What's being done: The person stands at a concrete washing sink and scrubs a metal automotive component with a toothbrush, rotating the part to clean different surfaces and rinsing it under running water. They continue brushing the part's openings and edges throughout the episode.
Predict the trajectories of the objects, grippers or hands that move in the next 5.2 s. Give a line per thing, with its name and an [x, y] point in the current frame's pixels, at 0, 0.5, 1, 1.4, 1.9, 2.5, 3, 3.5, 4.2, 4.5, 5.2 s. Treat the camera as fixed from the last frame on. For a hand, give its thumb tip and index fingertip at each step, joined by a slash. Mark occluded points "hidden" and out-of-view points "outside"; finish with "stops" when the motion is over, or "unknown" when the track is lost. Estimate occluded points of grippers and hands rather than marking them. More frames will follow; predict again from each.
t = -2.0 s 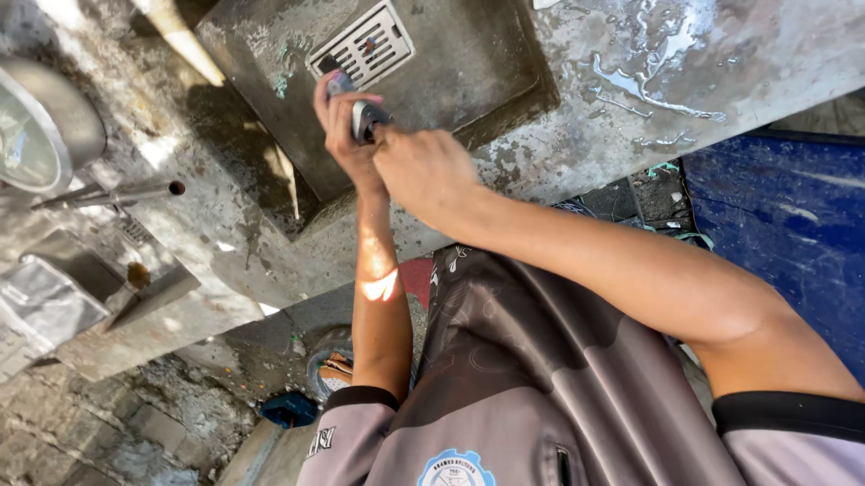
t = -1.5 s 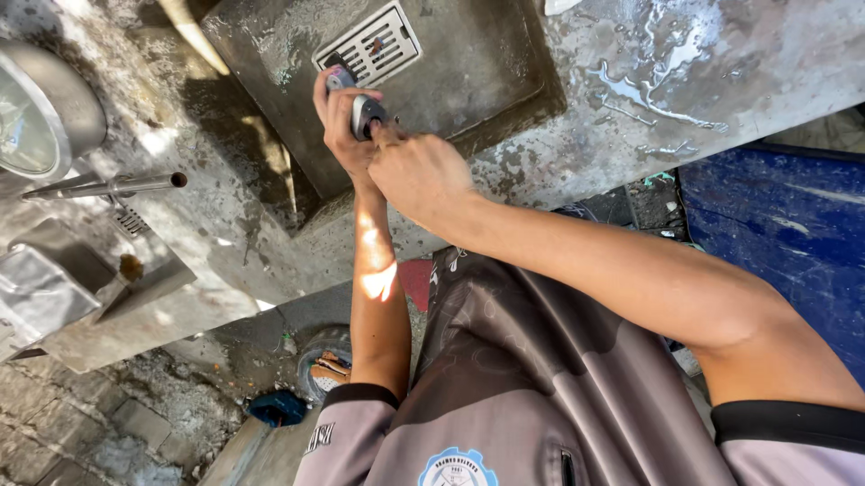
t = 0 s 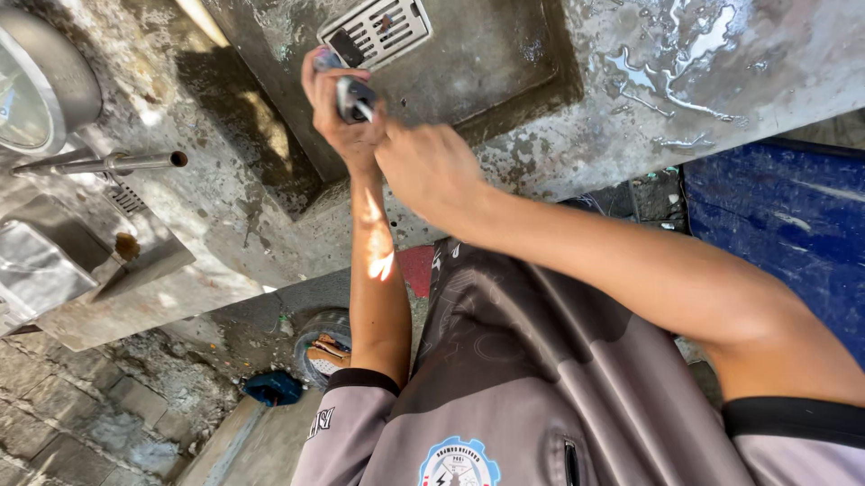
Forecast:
gray metal flanged automotive part: [349, 92] [321, 99] [323, 103] [334, 97] [351, 98] [348, 98] [329, 113] [341, 117] [350, 107] [374, 104] [396, 112]
white and red toothbrush: [377, 124] [425, 152] [436, 154] [378, 142] [382, 126] [367, 123] [338, 146] [360, 141] [583, 90] [564, 105] [491, 136]
left hand: [380, 74]/[366, 66] [351, 104]/[338, 82] [356, 99]/[338, 77] [371, 96]/[357, 75] [391, 91]/[367, 81] [369, 95]/[358, 79] [358, 121]/[346, 104] [375, 115]/[353, 105] [384, 113]/[371, 91] [409, 110]/[387, 80] [445, 117]/[410, 96]
right hand: [407, 155]/[406, 133] [478, 182]/[449, 145] [477, 186]/[462, 161] [404, 157]/[401, 147] [414, 158]/[416, 150] [387, 151]/[390, 146] [362, 169]/[355, 146] [388, 166]/[394, 168] [602, 112]/[584, 74] [587, 125]/[572, 95] [531, 139]/[511, 132]

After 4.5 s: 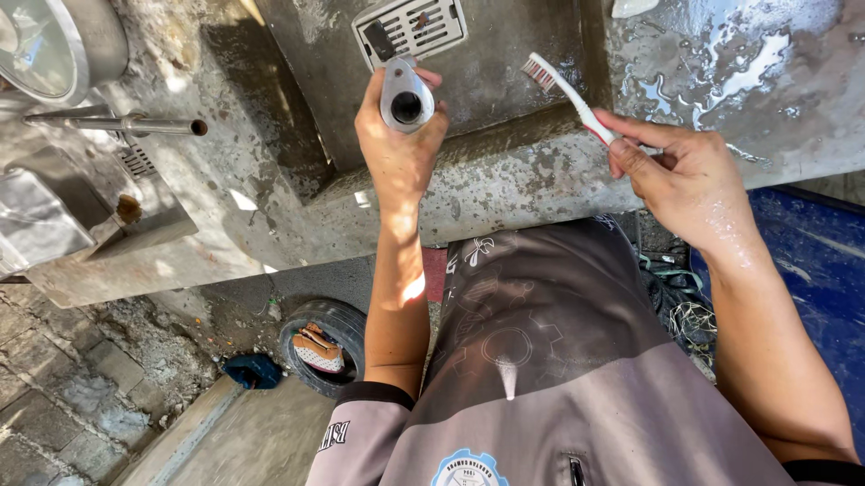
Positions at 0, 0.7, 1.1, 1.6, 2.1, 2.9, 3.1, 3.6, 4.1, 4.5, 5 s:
gray metal flanged automotive part: [406, 99] [426, 110] [436, 96] [460, 89] [457, 100] [464, 94] [457, 83] [464, 98] stops
white and red toothbrush: [595, 126] [521, 146] [497, 92] [550, 125] [553, 124] [555, 122] [547, 113] [558, 128] [561, 117] [558, 118] [555, 122]
left hand: [440, 110]/[423, 76] [473, 121]/[442, 96] [447, 117]/[446, 62] [479, 94]/[456, 40] [478, 93]/[467, 45] [500, 93]/[479, 59] [489, 73]/[465, 35] [496, 98]/[479, 60] [501, 90]/[483, 48] [494, 94]/[477, 51] [489, 87]/[467, 51]
right hand: [615, 148]/[604, 116] [562, 154]/[542, 145] [522, 94]/[510, 75] [565, 137]/[560, 127] [566, 134]/[567, 127] [554, 125]/[559, 122] [550, 118]/[551, 110] [558, 128]/[562, 124] [562, 122]/[561, 112] [556, 122]/[554, 112] [551, 119]/[549, 107]

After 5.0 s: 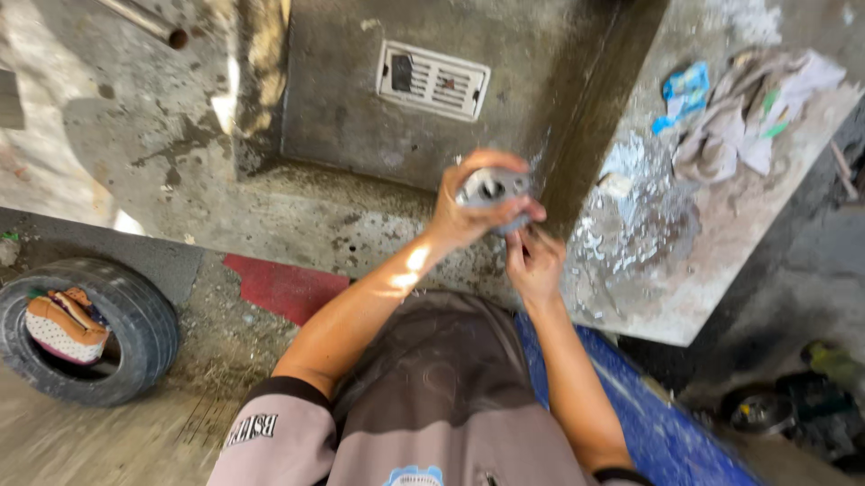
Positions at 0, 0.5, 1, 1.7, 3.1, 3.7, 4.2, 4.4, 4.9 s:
gray metal flanged automotive part: [495, 193] [483, 190] [481, 189] [468, 195] [482, 195] [478, 192] [476, 192] [477, 197] [472, 190]
white and red toothbrush: [515, 234] [505, 228] [504, 230] [503, 232] [499, 231] [493, 229] [485, 229] [487, 238] [492, 224]
left hand: [516, 202]/[515, 168] [505, 197]/[502, 168] [502, 192]/[495, 155] [499, 210]/[491, 177] [505, 198]/[498, 169] [506, 203]/[504, 173] [504, 205]/[504, 175] [504, 209]/[501, 177] [496, 192]/[493, 161]
right hand: [513, 230]/[515, 220] [507, 230]/[508, 222] [505, 224]/[506, 225] [507, 240]/[509, 230] [494, 232]/[497, 231] [495, 231]/[497, 225] [486, 229]/[485, 229] [485, 235]/[484, 240] [488, 226]/[490, 229]

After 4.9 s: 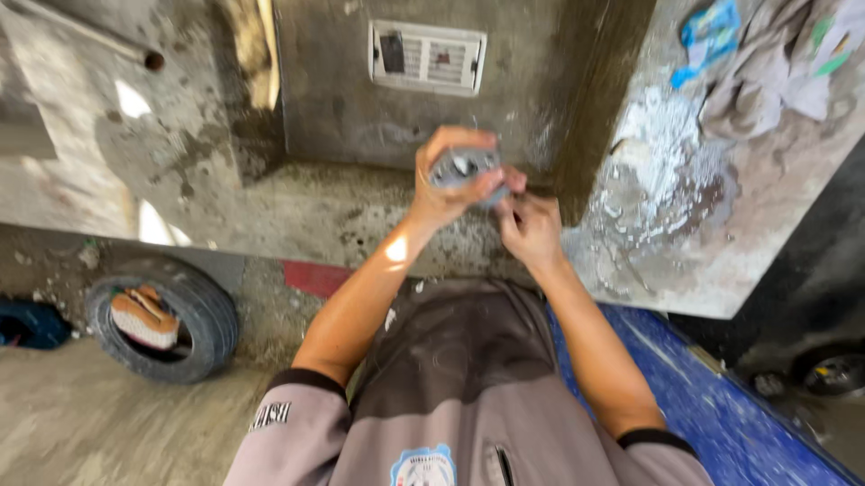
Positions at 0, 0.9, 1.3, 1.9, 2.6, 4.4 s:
gray metal flanged automotive part: [466, 170] [462, 139] [453, 149] [449, 151] [375, 158] [364, 102]
white and red toothbrush: [503, 200] [491, 186] [487, 196] [478, 191] [463, 181] [390, 148]
left hand: [492, 170]/[486, 137] [486, 135]/[466, 103] [480, 150]/[451, 113] [472, 146]/[444, 108] [409, 144]/[386, 118] [366, 112]/[383, 85]
right hand: [499, 202]/[502, 204] [495, 191]/[497, 178] [488, 199]/[494, 182] [484, 202]/[491, 187] [474, 196]/[465, 171] [394, 173]/[377, 173]

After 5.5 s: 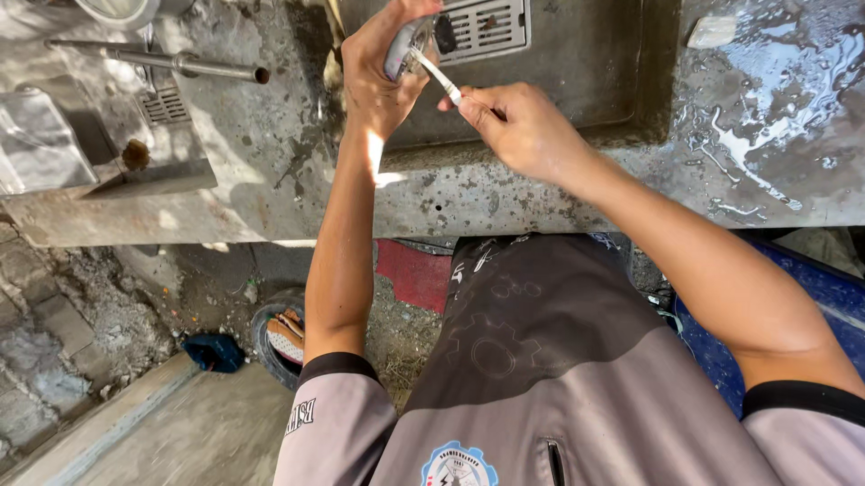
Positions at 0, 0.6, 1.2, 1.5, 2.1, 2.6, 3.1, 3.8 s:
gray metal flanged automotive part: [409, 49] [396, 68] [409, 77] [415, 61] [420, 44] [431, 52] [462, 34] [448, 46]
white and red toothbrush: [453, 93] [516, 89] [461, 118] [471, 109] [492, 99] [500, 90] [486, 41] hidden
left hand: [435, 48]/[431, 7] [432, 70]/[417, 27] [443, 66]/[436, 35] [444, 69]/[439, 21] [459, 59]/[450, 4] [468, 73]/[458, 12] outside/[476, 4] [457, 3]/[461, 30]
right hand: [469, 100]/[454, 95] [518, 103]/[506, 69] [471, 129]/[471, 115] [483, 111]/[483, 111] [501, 106]/[479, 115] [507, 112]/[508, 99] [518, 56]/[518, 29] [510, 45]/[514, 25]

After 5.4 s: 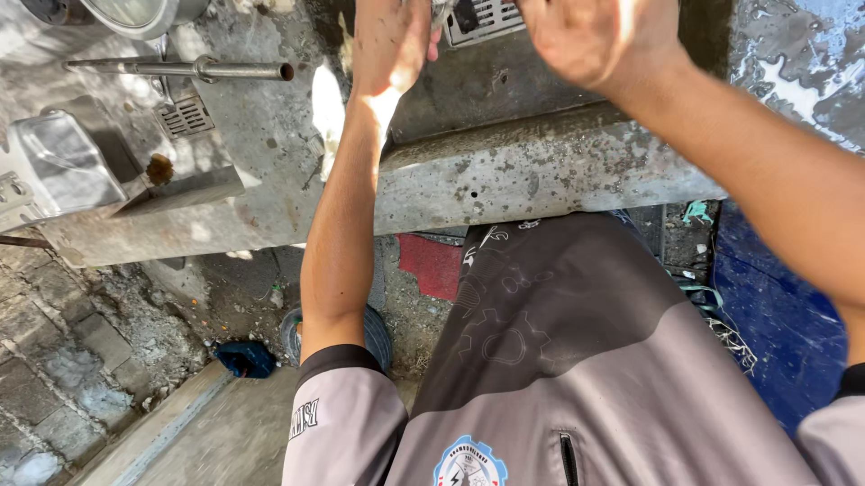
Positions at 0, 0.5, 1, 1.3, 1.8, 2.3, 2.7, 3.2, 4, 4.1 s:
gray metal flanged automotive part: [441, 14] [435, 1] [426, 40] [436, 53] [430, 74] [424, 60] [417, 50] [418, 49] [405, 41] [414, 42]
white and red toothbrush: hidden [497, 25] [567, 47] [573, 73] [514, 113] [508, 82] [490, 74] [482, 84] [471, 106] [471, 94]
left hand: outside outside [382, 12]/[432, 11] [397, 32]/outside [425, 61]/[458, 3] [414, 54]/[440, 5] [402, 55]/[427, 15] [400, 49]/[422, 12] [383, 40]/[411, 7] [389, 37]/[417, 7]
right hand: outside [518, 23]/[517, 5] [581, 51]/[589, 44] [576, 76]/[590, 81] [529, 104]/[517, 86] [519, 87]/[521, 72] [500, 83]/[505, 58] [489, 88]/[495, 68] [480, 111]/[485, 99] [478, 109]/[483, 97]

